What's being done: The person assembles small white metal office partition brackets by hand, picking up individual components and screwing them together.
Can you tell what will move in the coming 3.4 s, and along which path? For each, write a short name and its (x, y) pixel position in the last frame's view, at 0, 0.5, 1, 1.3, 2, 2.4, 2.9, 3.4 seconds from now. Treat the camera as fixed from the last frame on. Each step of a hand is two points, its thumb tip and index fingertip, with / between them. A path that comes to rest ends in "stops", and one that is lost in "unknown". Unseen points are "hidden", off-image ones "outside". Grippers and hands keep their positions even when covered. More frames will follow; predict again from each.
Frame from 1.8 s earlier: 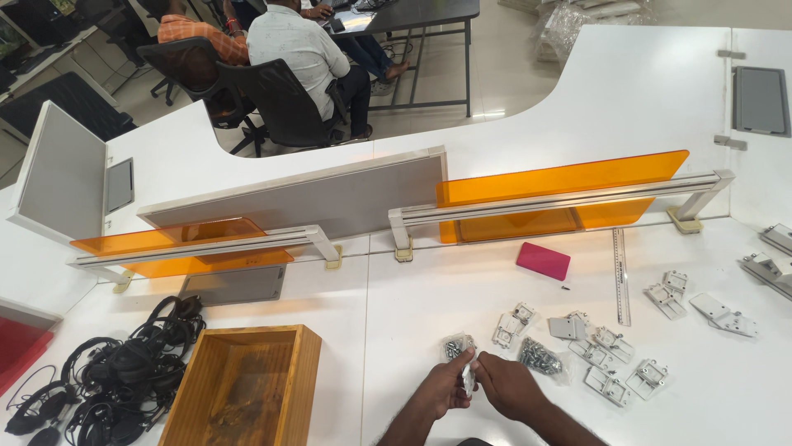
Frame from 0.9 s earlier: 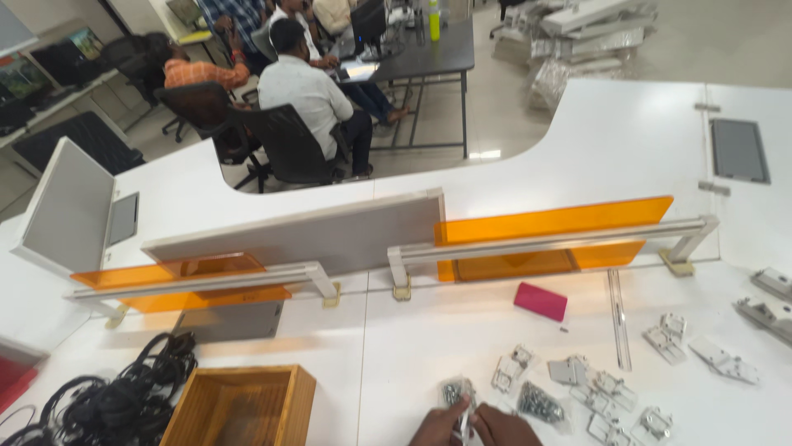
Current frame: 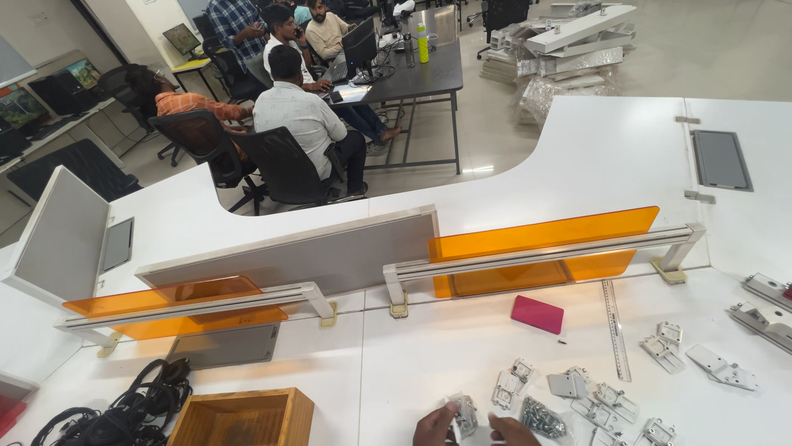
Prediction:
white metal partition bracket: (465, 419) (465, 428) (471, 433) stops
left hand: (455, 400)/(461, 405) (458, 397)/(475, 412) (467, 405)/(475, 422) (471, 408)/(482, 428) (463, 402)/(475, 416) stops
right hand: (482, 413)/(479, 412) (479, 432)/(471, 426) (481, 433)/(480, 425) (480, 429)/(478, 424) (477, 435)/(480, 434) (479, 437)/(477, 424) (484, 430)/(483, 425) (484, 428)/(480, 427)

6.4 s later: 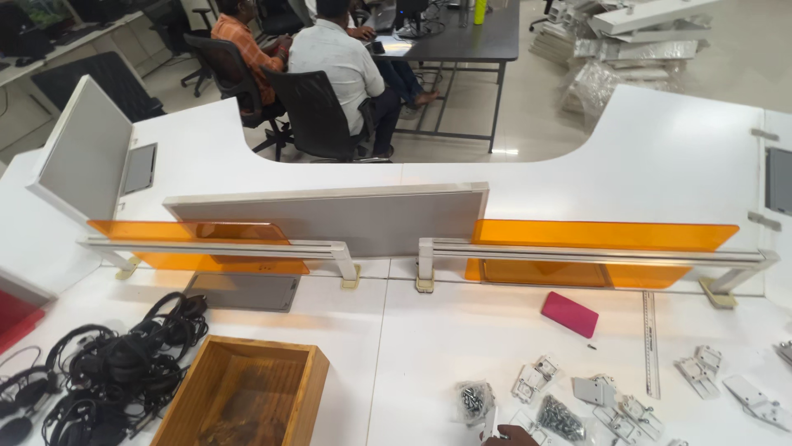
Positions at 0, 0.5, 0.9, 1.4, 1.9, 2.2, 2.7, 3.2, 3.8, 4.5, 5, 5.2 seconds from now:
white metal partition bracket: (489, 425) (487, 414) (478, 397) (467, 404) (464, 391) (469, 394) (473, 396) (478, 400) (479, 399) (479, 404) (482, 408) (485, 413)
right hand: (478, 436)/(476, 434) (480, 438)/(476, 432) (462, 410)/(477, 392) (462, 430)/(469, 397) (507, 400)/(497, 391) (502, 400)/(494, 393) (495, 409)/(490, 398) (496, 416)/(492, 404) (502, 411)/(501, 403) (500, 422)/(497, 407) (498, 426)/(499, 418) (499, 426)/(507, 426)

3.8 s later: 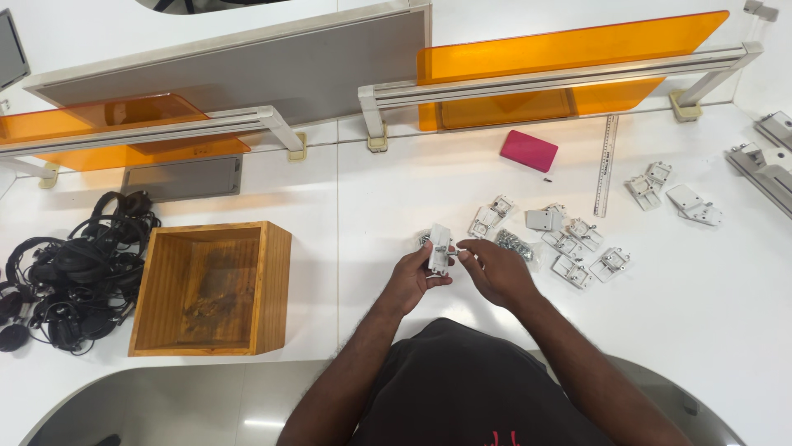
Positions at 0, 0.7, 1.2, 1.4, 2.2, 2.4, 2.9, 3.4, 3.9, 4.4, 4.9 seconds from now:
white metal partition bracket: (439, 249) (440, 254) (443, 257) (447, 261) (441, 263) (441, 267) (442, 261) (448, 254) (446, 278) (453, 285) (467, 290)
left hand: (425, 243)/(448, 247) (427, 245)/(449, 254) (433, 243)/(449, 265) (439, 246)/(451, 268) (437, 254)/(446, 268) (433, 250)/(449, 276) (435, 248)/(447, 275) (454, 279)/(451, 256) (445, 271)/(452, 279) (456, 275)/(461, 284) (467, 278)/(466, 285)
right hand: (460, 257)/(460, 250) (458, 267)/(455, 254) (457, 270)/(458, 263) (458, 271)/(466, 269) (459, 270)/(462, 268) (456, 278)/(461, 272) (455, 267)/(458, 275) (460, 259)/(458, 276) (460, 272)/(463, 288) (465, 276)/(464, 287) (478, 279)/(472, 288)

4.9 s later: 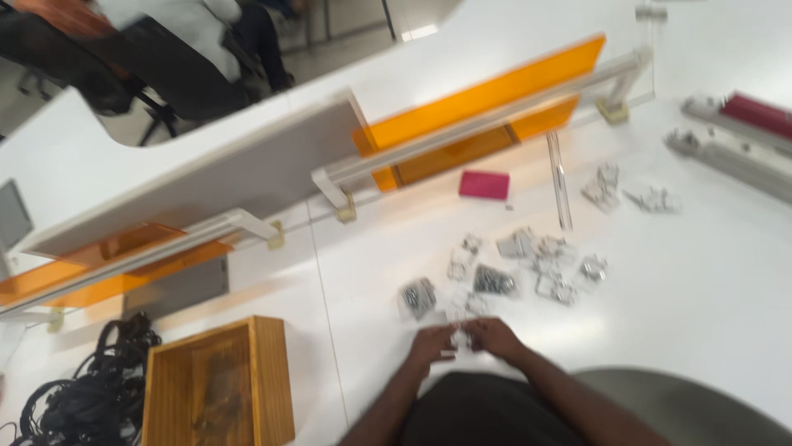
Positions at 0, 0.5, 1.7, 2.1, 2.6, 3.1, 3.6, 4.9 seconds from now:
white metal partition bracket: (460, 337) (486, 328) (514, 319) stops
white metal partition bracket: (660, 201) (660, 201) (654, 206) (666, 235) (510, 322) (390, 366) (369, 384) (368, 364)
left hand: (454, 326)/(457, 333) (485, 332)/(485, 338) (489, 340)/(485, 342) (502, 328)/(497, 330) (505, 323)/(507, 316) (382, 350)/(399, 350) (364, 366)/(383, 363) (354, 343)/(385, 336)
right hand: (465, 324)/(463, 334) (497, 337)/(501, 324) (639, 227)/(653, 202) (648, 251)/(668, 242) (511, 340)/(510, 325) (400, 316)/(394, 313) (402, 319)/(400, 309) (392, 325)/(387, 318)

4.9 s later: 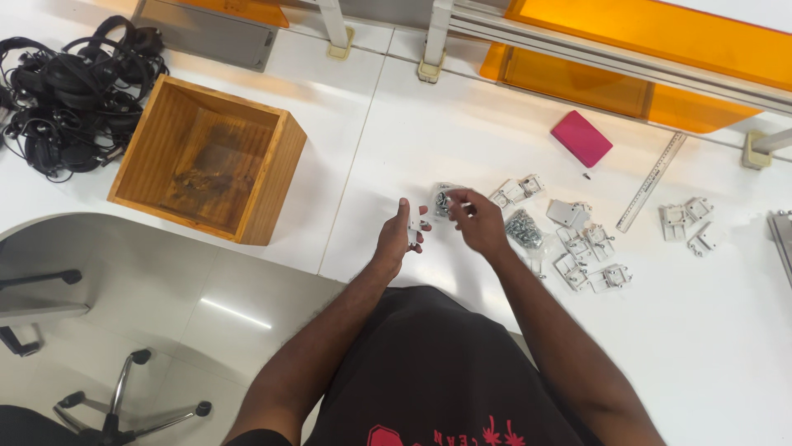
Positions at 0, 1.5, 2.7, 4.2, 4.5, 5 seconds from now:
white metal partition bracket: (415, 228) (470, 225) (473, 230) (481, 220) (470, 240) (480, 218)
small metal screw: (450, 202) hidden (479, 234) hidden (476, 240) hidden
left hand: (403, 200)/(428, 210) (473, 203)/(486, 222) (478, 207)/(484, 235) (489, 217)/(478, 218) (479, 213)/(475, 245) (487, 219)/(476, 222)
right hand: (450, 205)/(447, 196) (474, 227)/(478, 238) (475, 242)/(482, 236) (487, 227)/(481, 251) (476, 246)/(479, 236) (484, 236)/(481, 250)

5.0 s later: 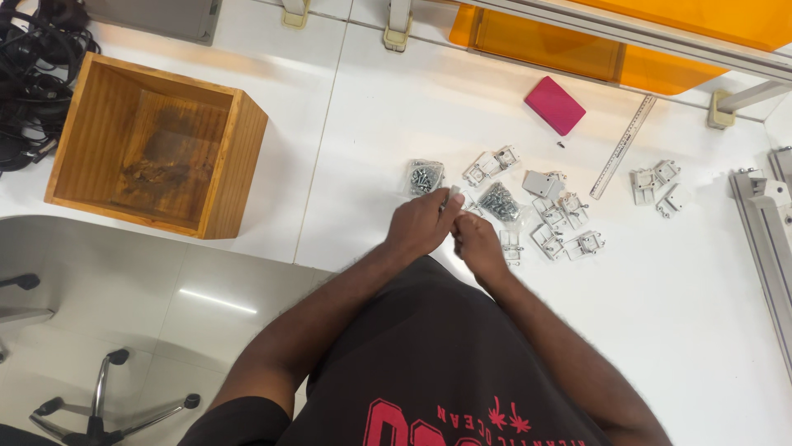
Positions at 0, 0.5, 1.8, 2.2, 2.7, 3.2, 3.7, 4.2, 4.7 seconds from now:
white metal partition bracket: (454, 198) (440, 223) (435, 230) (436, 225) (445, 226) (493, 225) (555, 289) (541, 263) (598, 288)
left hand: (460, 199)/(451, 202) (448, 193)/(448, 228) (444, 202)/(446, 233) (443, 204)/(438, 224) (457, 211)/(449, 217) (508, 229)/(494, 224) (543, 294)/(575, 271) (563, 246)/(545, 265) (587, 295)/(618, 272)
right hand: (459, 216)/(456, 231) (448, 225)/(452, 224) (447, 232)/(450, 231) (447, 220)/(440, 234) (455, 228)/(453, 243) (499, 237)/(490, 253) (522, 266)/(519, 276) (580, 273)/(571, 279) (547, 264)/(549, 275)

